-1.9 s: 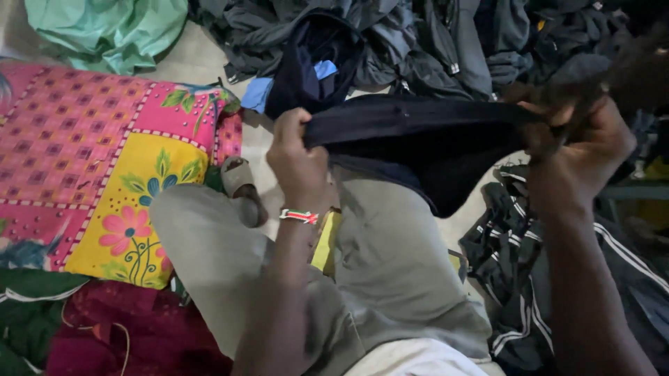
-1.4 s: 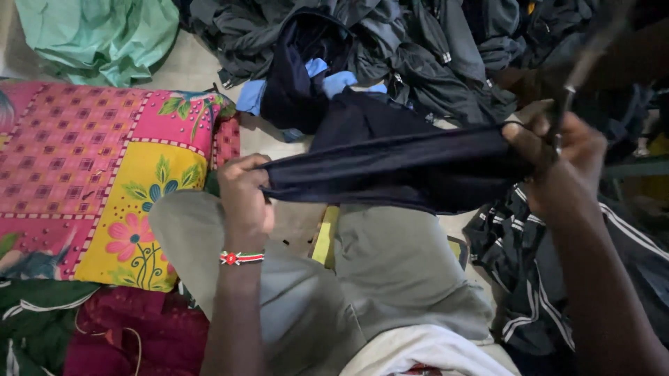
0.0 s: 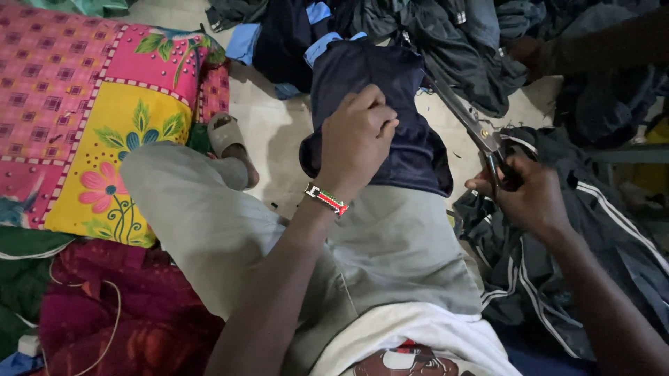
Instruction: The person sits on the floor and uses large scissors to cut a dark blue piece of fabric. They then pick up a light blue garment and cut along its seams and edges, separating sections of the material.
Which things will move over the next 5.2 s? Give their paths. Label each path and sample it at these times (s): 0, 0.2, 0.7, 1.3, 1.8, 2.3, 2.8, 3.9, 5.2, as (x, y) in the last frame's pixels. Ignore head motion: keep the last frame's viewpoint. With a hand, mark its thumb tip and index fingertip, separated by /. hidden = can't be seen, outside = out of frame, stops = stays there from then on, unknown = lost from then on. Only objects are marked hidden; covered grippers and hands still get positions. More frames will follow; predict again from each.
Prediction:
large metal tailor scissors: (481, 134) (486, 143) (465, 152) (469, 157) (467, 146) (454, 134) (454, 128) (443, 83) (432, 102)
navy shirt with light blue sleeves and collar: (389, 110) (391, 107) (371, 114) (377, 124) (380, 129) (381, 140) (380, 136) (383, 121) (384, 118)
left hand: (392, 119)/(388, 124) (378, 115)/(387, 131) (289, 118)/(299, 117) (370, 129)/(366, 117) (354, 121)/(359, 129) (346, 121)/(357, 128) (339, 116)/(346, 123) (337, 141)/(333, 116) (338, 90)/(339, 94)
right hand: (470, 187)/(486, 181) (477, 195)/(501, 195) (488, 195)/(510, 191) (480, 207)/(509, 201) (511, 196)/(516, 182) (484, 169)/(519, 154) (488, 159)/(514, 157) (424, 143)/(443, 135) (429, 156)/(442, 149)

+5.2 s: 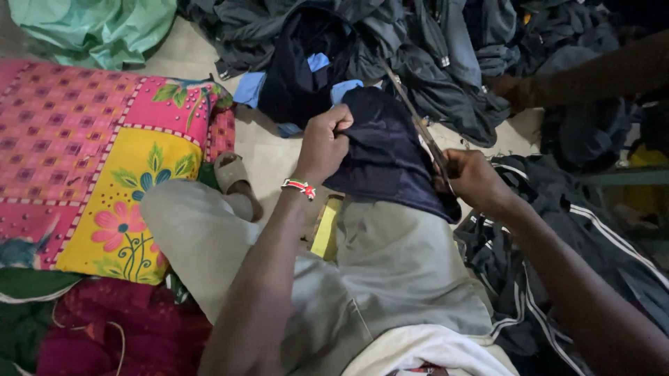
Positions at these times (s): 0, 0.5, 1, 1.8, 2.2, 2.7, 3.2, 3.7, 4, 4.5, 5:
large metal tailor scissors: (426, 136) (483, 146) (440, 102) (505, 74) (497, 127) (554, 118) (486, 70) (439, 56) (408, 59) (448, 48) (486, 43)
navy shirt with light blue sleeves and collar: (385, 151) (390, 151) (398, 166) (438, 153) (443, 167) (506, 170) (448, 110) (400, 100) (390, 100) (402, 120) (425, 131)
left hand: (341, 128)/(343, 132) (436, 204)/(436, 203) (329, 145)/(319, 161) (371, 73)/(365, 87) (394, 107)/(357, 129) (468, 110)/(473, 96) (455, 154)/(443, 146) (368, 128)/(337, 85) (380, 128)/(358, 87) (367, 119)/(365, 71) (447, 199)/(459, 202)
right hand: (427, 184)/(439, 178) (493, 192)/(502, 193) (419, 162)/(439, 151) (475, 115)/(481, 131) (492, 185)/(490, 180) (534, 162)/(551, 166) (445, 136)/(466, 128) (396, 125)/(419, 121) (381, 126)/(407, 120) (413, 109)/(428, 109) (450, 103)/(473, 103)

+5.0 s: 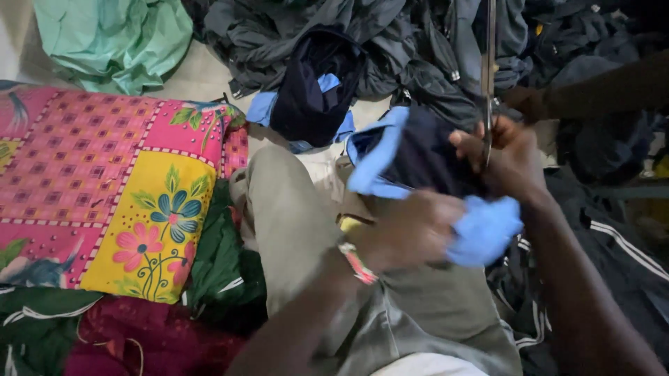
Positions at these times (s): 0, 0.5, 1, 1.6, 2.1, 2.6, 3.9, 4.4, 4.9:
large metal tailor scissors: (488, 81) (465, 107) (474, 136) (498, 166) (481, 150) (463, 162) (352, 193) (363, 200) (359, 167)
navy shirt with light blue sleeves and collar: (429, 167) (437, 200) (442, 198) (438, 201) (443, 204) (433, 193) (360, 222) (359, 229) (358, 219)
left hand: (453, 234)/(465, 237) (413, 159)/(414, 157) (428, 128)/(422, 126) (401, 124)/(414, 126) (401, 111)/(412, 122) (356, 152)/(337, 151) (261, 228)/(269, 238) (242, 251)/(253, 245) (211, 245)/(186, 229)
right hand: (454, 138)/(478, 138) (433, 161)/(455, 160) (461, 184)/(485, 188) (495, 215)/(530, 216) (496, 191)/(531, 187) (457, 218)/(476, 214) (408, 213)/(407, 206) (408, 230)/(423, 200) (384, 213)/(416, 200)

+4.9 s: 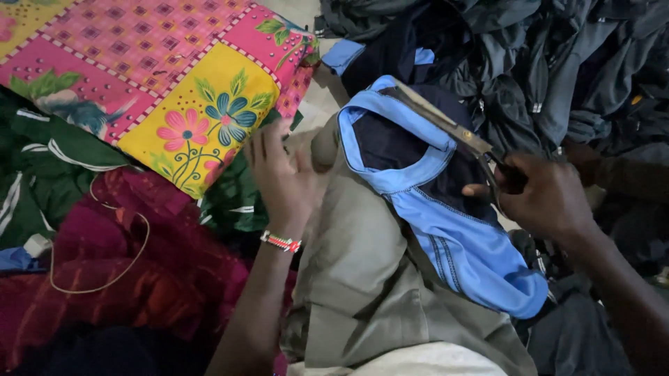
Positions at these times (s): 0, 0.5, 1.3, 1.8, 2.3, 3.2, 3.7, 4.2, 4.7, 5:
large metal tailor scissors: (467, 138) (479, 143) (407, 131) (474, 63) (407, 90) (435, 91) (434, 96) (440, 94) (445, 117) (472, 154)
navy shirt with light blue sleeves and collar: (439, 188) (447, 188) (439, 156) (433, 164) (427, 180) (424, 167) (423, 167) (428, 164) (429, 170) (437, 179)
left hand: (298, 148)/(290, 120) (405, 90)/(394, 107) (318, 151)/(310, 128) (351, 132)/(364, 123) (385, 144)/(395, 137) (258, 137)/(262, 143) (382, 155)/(373, 142) (364, 129)/(366, 131) (365, 117)/(364, 133) (365, 119)/(369, 132)
right hand: (471, 191)/(510, 192) (467, 185)/(486, 192) (387, 204)/(419, 192) (436, 130)/(454, 129) (400, 139)/(406, 145) (424, 152)/(443, 151) (426, 151)/(443, 151) (446, 147)/(449, 153) (453, 165)/(473, 163) (511, 199)/(550, 193)

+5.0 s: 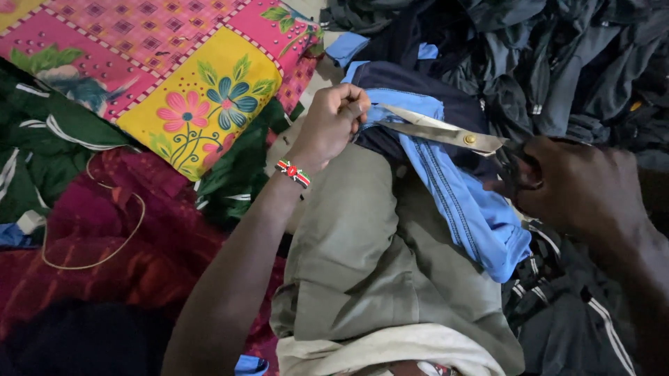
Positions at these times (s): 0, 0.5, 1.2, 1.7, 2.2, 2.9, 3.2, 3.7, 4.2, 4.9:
large metal tailor scissors: (469, 140) (468, 138) (478, 144) (465, 143) (464, 139) (450, 132) (452, 134) (454, 137) (459, 135) (460, 135)
left hand: (366, 99)/(369, 112) (364, 103)/(367, 115) (370, 112)/(371, 135) (360, 126)/(367, 136) (350, 123)/(359, 127) (350, 124)/(357, 133) (345, 131)/(351, 136) (354, 124)/(363, 133) (261, 136)/(271, 135) (356, 120)/(349, 138)
right hand: (506, 185)/(545, 180) (531, 181)/(534, 165) (529, 186)/(540, 177) (492, 185)/(528, 181) (508, 179)/(523, 171) (494, 159)/(511, 149) (504, 166)/(519, 155) (498, 173)/(525, 155) (490, 177)/(524, 167) (508, 169)/(511, 161)

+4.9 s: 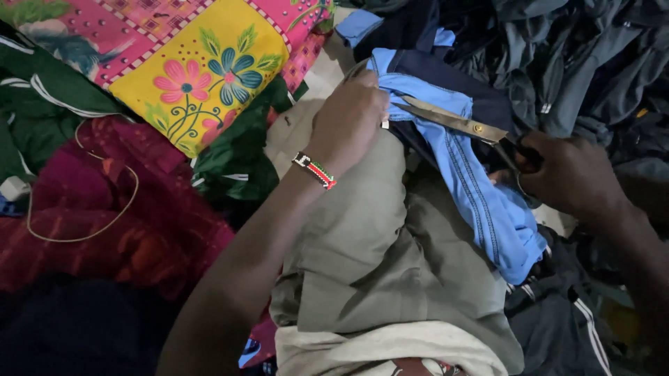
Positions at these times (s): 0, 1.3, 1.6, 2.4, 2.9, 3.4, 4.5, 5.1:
large metal tailor scissors: (479, 129) (471, 133) (473, 132) (459, 124) (444, 65) outside (579, 47) (592, 51)
navy shirt with light blue sleeves and collar: (450, 155) (449, 155) (451, 155) (451, 153) (442, 140) (544, 119) (497, 138) (493, 143)
left hand: (376, 106)/(367, 125) (364, 103)/(373, 113) (363, 98)/(372, 103) (359, 83)/(364, 90) (366, 111)/(382, 84) (460, 118)/(458, 122) (307, 87)/(300, 78) (538, 237)/(552, 217)
right hand: (526, 169)/(529, 161) (521, 175)/(531, 163) (516, 170)/(524, 161) (491, 154)/(525, 161) (427, 131)/(454, 127) (587, 64)/(615, 80) (526, 99)/(541, 111) (538, 76)/(540, 98)

